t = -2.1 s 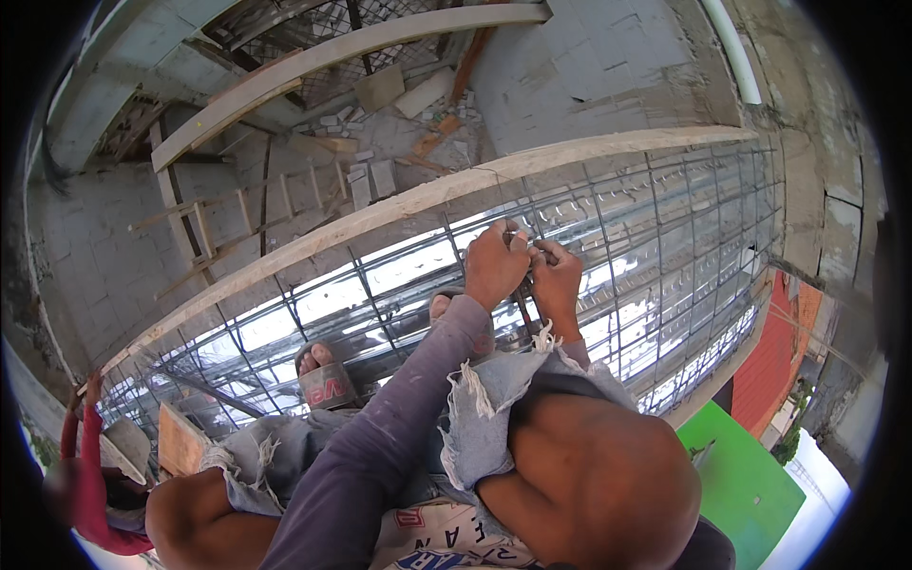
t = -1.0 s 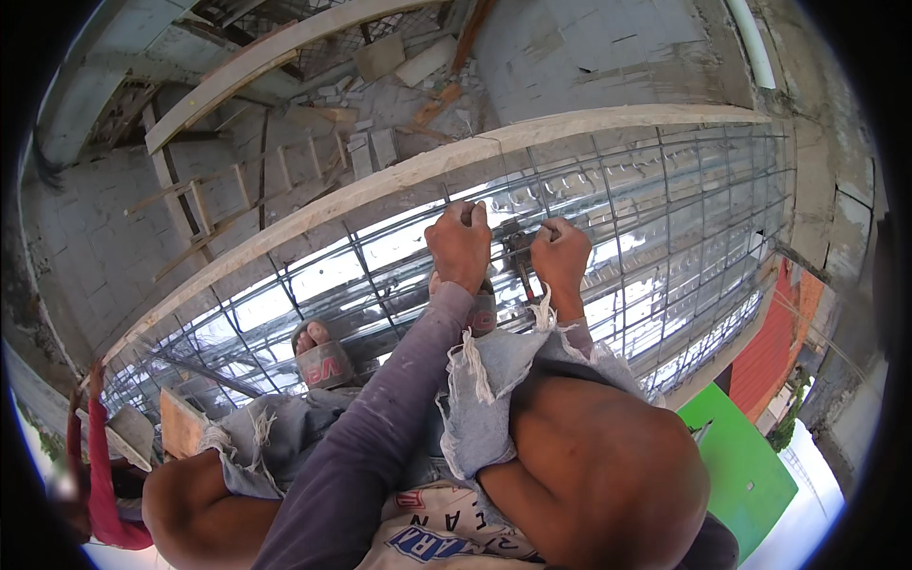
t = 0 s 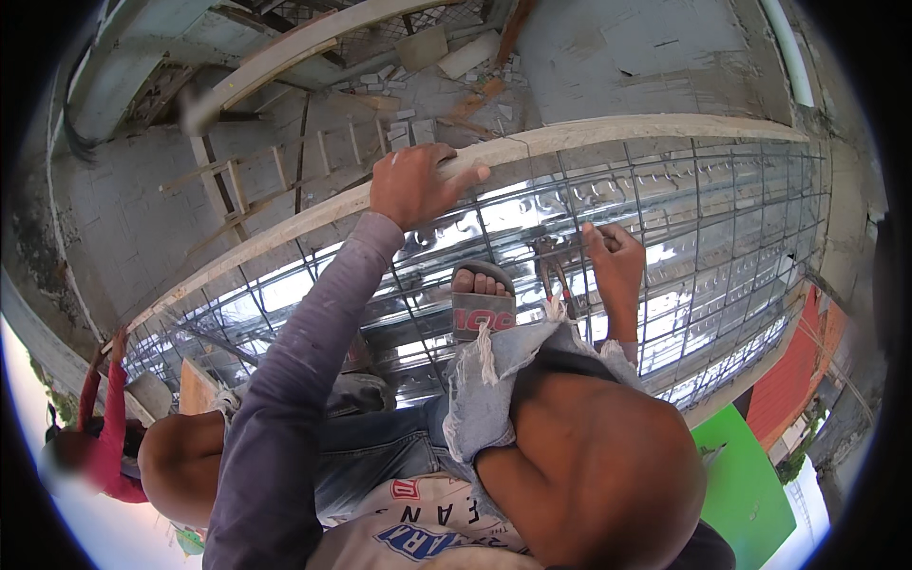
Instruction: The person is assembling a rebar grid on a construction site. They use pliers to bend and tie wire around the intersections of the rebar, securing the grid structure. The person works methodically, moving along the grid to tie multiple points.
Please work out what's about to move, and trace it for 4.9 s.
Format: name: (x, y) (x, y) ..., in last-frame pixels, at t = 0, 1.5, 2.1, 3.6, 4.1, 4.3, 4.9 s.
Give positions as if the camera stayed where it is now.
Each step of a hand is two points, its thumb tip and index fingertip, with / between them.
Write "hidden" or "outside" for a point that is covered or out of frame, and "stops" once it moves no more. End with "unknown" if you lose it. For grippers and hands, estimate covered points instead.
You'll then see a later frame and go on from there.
long wooden plank: (435, 168) (262, 244) (264, 236) (195, 290) (193, 282) (190, 283) (197, 270)
bundle of dark tie wire: hidden (207, 420) (273, 540) hidden hidden hidden hidden
left hand: (479, 175)/(447, 160) (256, 445)/(258, 447) (300, 520)/(307, 527) (163, 299)/(171, 306) stops
right hand: (584, 226)/(588, 234) (448, 175)/(437, 157) (458, 170)/(446, 152) (511, 347)/(530, 331) (336, 332)/(355, 314) (292, 336)/(309, 320) (149, 285)/(147, 265)

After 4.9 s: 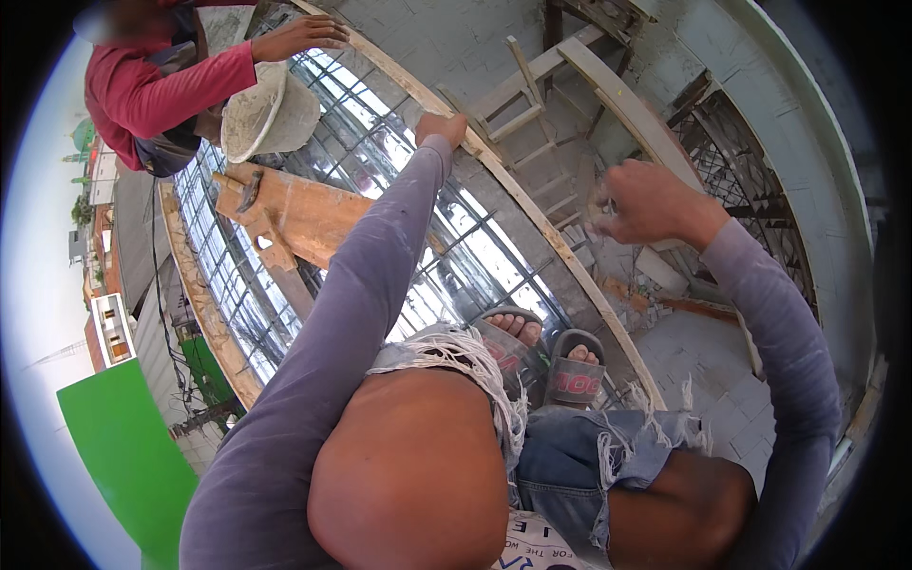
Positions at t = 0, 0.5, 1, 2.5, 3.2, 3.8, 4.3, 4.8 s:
long wooden plank: (506, 178) (485, 163) (460, 137) (470, 147) (467, 144) (464, 137) (466, 144) (467, 147)
left hand: (458, 122)/(441, 128) (459, 128)/(441, 132) (462, 129)/(440, 141) (413, 78)/(399, 87) stops
right hand: (600, 226)/(614, 209) (554, 212)/(572, 188) (475, 167)/(475, 149) (471, 163)/(477, 146) (463, 167)/(481, 159) (475, 162)/(482, 156) stops

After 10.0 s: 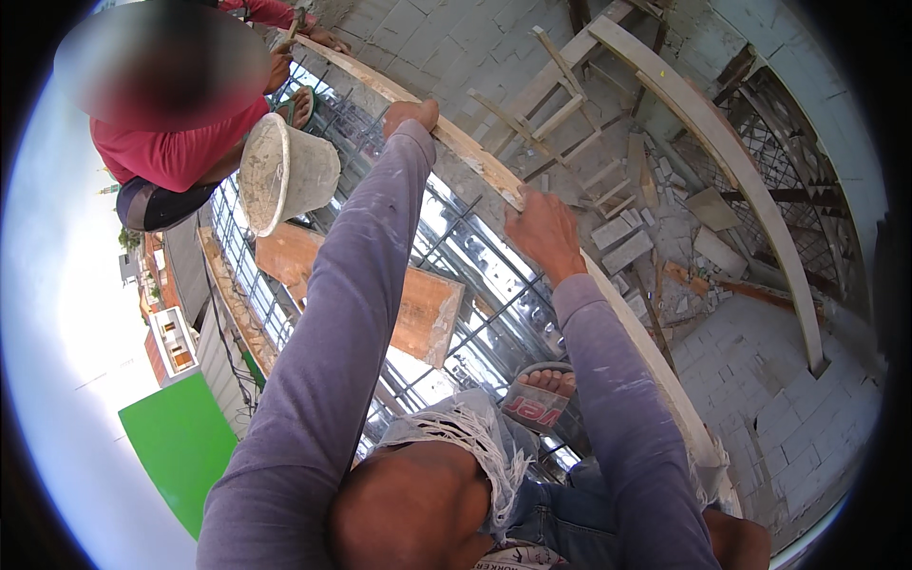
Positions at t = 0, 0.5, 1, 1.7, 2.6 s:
right hand: (513, 211)/(525, 202) (511, 210)/(526, 197) (513, 209)/(528, 197) (513, 209)/(528, 195) (529, 226)/(527, 190)

